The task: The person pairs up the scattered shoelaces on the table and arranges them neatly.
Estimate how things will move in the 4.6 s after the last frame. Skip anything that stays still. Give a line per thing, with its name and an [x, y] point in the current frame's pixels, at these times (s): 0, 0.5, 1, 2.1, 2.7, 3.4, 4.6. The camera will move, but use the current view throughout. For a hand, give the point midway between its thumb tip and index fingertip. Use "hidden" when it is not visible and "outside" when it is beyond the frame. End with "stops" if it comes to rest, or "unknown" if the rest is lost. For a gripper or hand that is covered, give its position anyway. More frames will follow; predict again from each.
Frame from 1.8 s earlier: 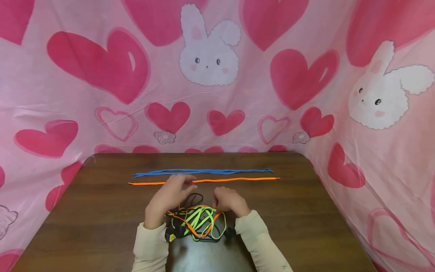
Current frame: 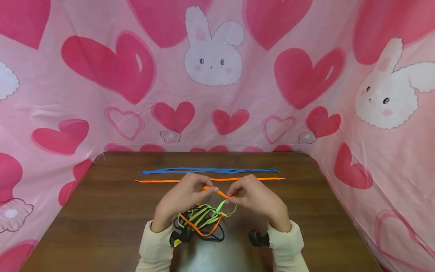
orange shoelace: [222, 194] [219, 188] [214, 179] [208, 170] [205, 170] [208, 167] [227, 170]
left hand: [215, 197] [212, 195] [210, 190] [201, 179] [198, 177] [188, 175] [147, 178]
right hand: [225, 204] [227, 194] [244, 178] [273, 161] [283, 157] [295, 155] [303, 165]

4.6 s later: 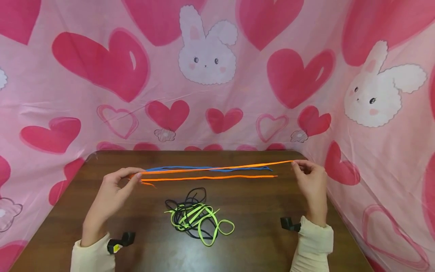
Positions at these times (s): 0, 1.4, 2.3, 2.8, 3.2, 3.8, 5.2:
orange shoelace: [221, 168] [207, 176] stops
black shoelace: [195, 193] [195, 193] [195, 193] [195, 193] [195, 193] [195, 193] [210, 182]
left hand: [141, 176] [124, 183] [125, 187] [124, 185] [124, 181] [187, 180] [210, 191]
right hand: [295, 163] [282, 174] [281, 182] [280, 180] [279, 173] [213, 191] [212, 183]

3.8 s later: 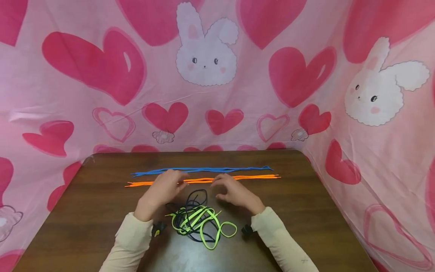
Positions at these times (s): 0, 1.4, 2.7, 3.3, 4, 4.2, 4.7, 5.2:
black shoelace: [196, 194] [212, 186] [219, 177] [215, 166] [210, 160] [209, 160] [206, 169] [203, 178]
left hand: [187, 184] [212, 198] [190, 191] [166, 173] [143, 164] [138, 164] [129, 178] [114, 185]
right hand: [214, 194] [214, 189] [254, 173] [269, 168] [277, 166] [277, 166] [280, 167] [287, 175]

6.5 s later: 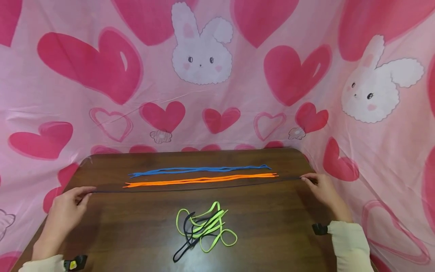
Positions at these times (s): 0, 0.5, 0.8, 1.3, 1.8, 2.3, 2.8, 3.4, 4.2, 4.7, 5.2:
black shoelace: [188, 243] [188, 243] [188, 243] [188, 243] [188, 243] [188, 243] [188, 243] [188, 243] [188, 243] [191, 237] [190, 228]
left hand: [89, 194] [86, 199] [86, 199] [83, 198] [84, 199] [82, 200] [82, 199] [84, 197] [147, 205] [199, 221] [200, 207]
right hand: [304, 179] [307, 186] [309, 188] [309, 190] [309, 187] [310, 185] [311, 182] [311, 180] [281, 171] [217, 210] [215, 220]

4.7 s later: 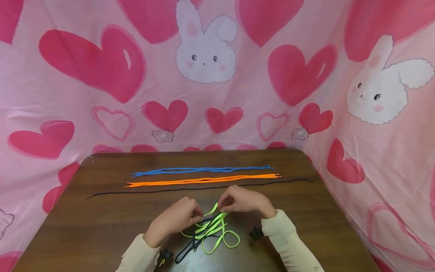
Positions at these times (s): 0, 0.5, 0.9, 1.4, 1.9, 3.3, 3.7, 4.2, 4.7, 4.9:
black shoelace: [194, 239] [193, 230] [197, 220] [212, 213] [209, 209] [202, 183] [204, 176] [208, 169] [210, 165] [210, 163]
neon green shoelace: [213, 223] [213, 226] [217, 236] stops
left hand: [202, 223] [204, 208] [202, 203] [212, 217] [204, 216] [159, 181] [153, 174] [146, 171] [133, 167] [128, 164]
right hand: [220, 212] [218, 221] [216, 228] [206, 217] [211, 215] [245, 199] [260, 185] [272, 175] [287, 168] [295, 166]

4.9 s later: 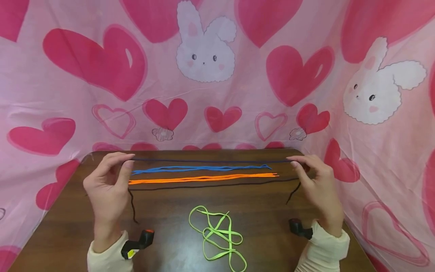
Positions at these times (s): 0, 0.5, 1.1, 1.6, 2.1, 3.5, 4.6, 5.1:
black shoelace: [209, 161] [210, 160] [204, 168] [199, 176] [199, 180] [200, 191] [198, 198] [197, 195]
left hand: [129, 159] [113, 160] [101, 174] [94, 179] [85, 184] [77, 194] [77, 209] [79, 205]
right hand: [292, 163] [301, 160] [304, 159] [299, 168] [304, 174] [317, 183] [317, 194] [314, 188]

